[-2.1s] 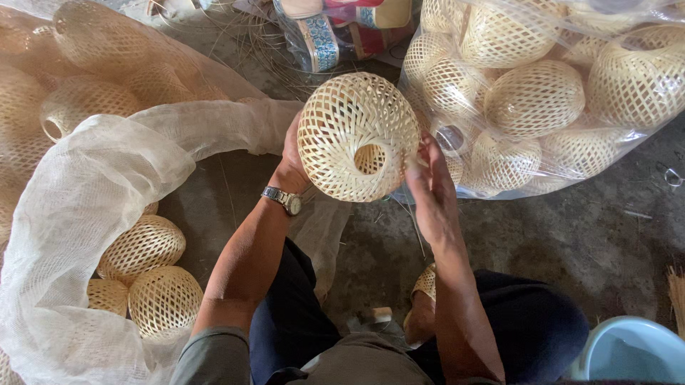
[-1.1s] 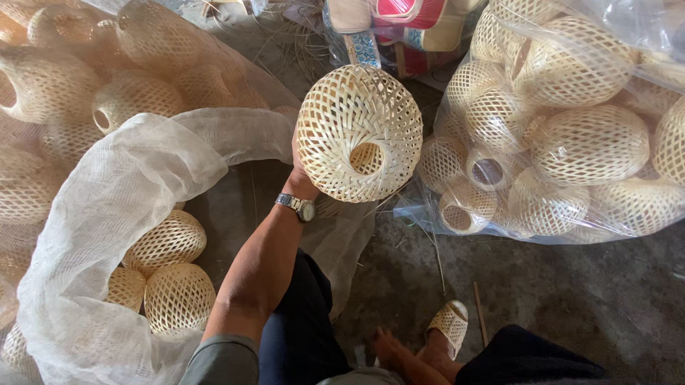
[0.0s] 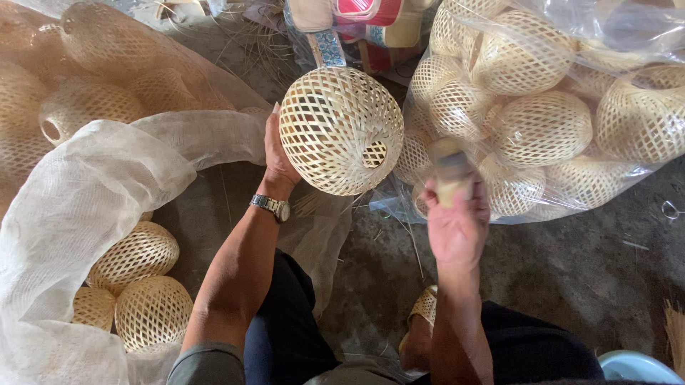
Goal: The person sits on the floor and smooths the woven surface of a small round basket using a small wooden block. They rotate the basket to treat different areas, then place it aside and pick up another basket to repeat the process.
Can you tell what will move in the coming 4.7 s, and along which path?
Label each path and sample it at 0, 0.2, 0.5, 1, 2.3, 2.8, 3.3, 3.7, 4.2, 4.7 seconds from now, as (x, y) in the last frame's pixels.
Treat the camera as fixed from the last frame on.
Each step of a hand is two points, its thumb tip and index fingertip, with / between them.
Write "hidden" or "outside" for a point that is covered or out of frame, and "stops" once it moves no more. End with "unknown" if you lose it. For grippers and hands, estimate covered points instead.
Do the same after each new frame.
round woven bamboo basket: (341, 130) (343, 132) (349, 136) (354, 132) (375, 152) (397, 126) (397, 89) (406, 89) (633, 12) hidden
small cylindrical wooden block: (452, 171) (434, 188) (439, 174) (417, 175) (389, 317) stops
left hand: (274, 106)/(307, 99) (276, 106)/(308, 101) (285, 107)/(318, 104) (283, 105)/(314, 104) (327, 121)/(339, 127) (311, 116)/(352, 112) (335, 119)/(362, 112) (342, 124)/(364, 109) (350, 128)/(379, 119) (372, 148)/(393, 143)
right hand: (451, 191)/(454, 168) (424, 204)/(445, 163) (420, 192)/(464, 161) (398, 174)/(431, 164) (407, 216)/(423, 196) (402, 198)/(455, 170) (401, 145)/(458, 81) (402, 175)/(423, 110) (562, 93)/outside (634, 10)/outside

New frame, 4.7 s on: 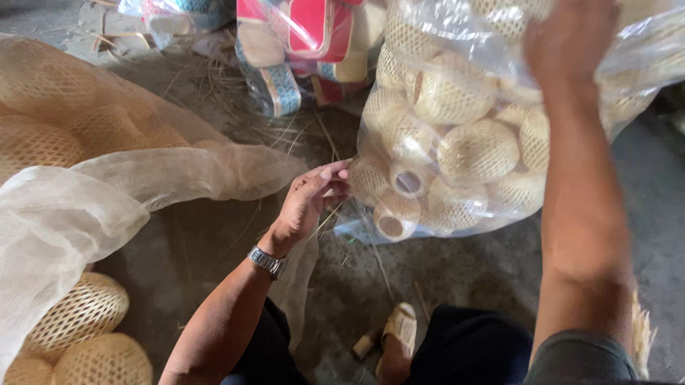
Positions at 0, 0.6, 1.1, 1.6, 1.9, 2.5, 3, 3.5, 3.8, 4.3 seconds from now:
round woven bamboo basket: (103, 363) (103, 363) (103, 363) (101, 364) (118, 363) (106, 358) (187, 233) (299, 141) (326, 153) (326, 163)
left hand: (326, 172)/(346, 165) (244, 171)/(255, 168) (215, 302)/(203, 294) (124, 327)/(69, 336) (152, 342)/(100, 330) (160, 350)/(156, 339) (206, 267)/(177, 238) (235, 164)/(255, 135) (262, 149)/(298, 140) (281, 149)/(313, 154)
right hand: (530, 42)/(542, 9) (397, 271)/(392, 251) (415, 255)/(412, 230) (402, 254)/(389, 224) (388, 251)/(380, 221) (418, 250)/(416, 226) (409, 250)/(407, 228) (379, 211)/(385, 155) (356, 241)/(386, 176) (356, 247)/(366, 202)

